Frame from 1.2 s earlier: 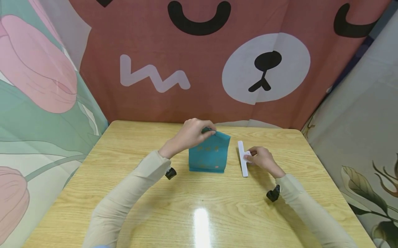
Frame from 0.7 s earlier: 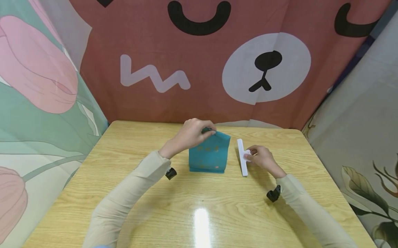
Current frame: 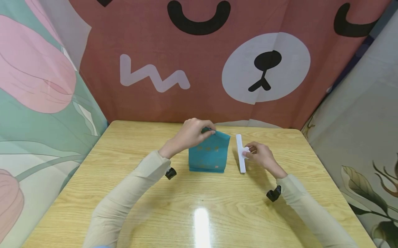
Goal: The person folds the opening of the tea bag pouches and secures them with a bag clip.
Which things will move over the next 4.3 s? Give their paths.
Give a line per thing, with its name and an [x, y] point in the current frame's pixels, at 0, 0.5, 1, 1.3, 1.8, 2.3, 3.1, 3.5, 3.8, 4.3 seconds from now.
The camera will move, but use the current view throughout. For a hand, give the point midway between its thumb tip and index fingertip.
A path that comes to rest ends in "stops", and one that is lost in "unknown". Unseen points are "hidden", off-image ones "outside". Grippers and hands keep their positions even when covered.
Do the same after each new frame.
white bag clip: [241, 153] [243, 149] [245, 146] [244, 144] [244, 143] [244, 142] [243, 142] [241, 142] stops
right hand: [246, 150] [248, 147] [250, 143] [249, 141] [249, 140] [250, 141] [250, 141] [249, 141] [249, 140] [247, 138]

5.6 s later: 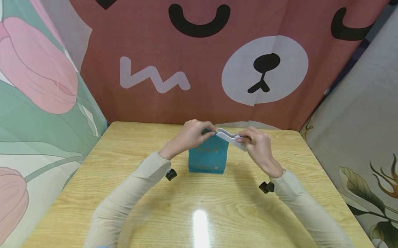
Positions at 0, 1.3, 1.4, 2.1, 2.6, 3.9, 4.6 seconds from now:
white bag clip: [232, 139] [229, 138] [229, 138] [226, 136] [224, 136] stops
right hand: [239, 136] [235, 132] [235, 132] [233, 131] [231, 130] [229, 131] [228, 132]

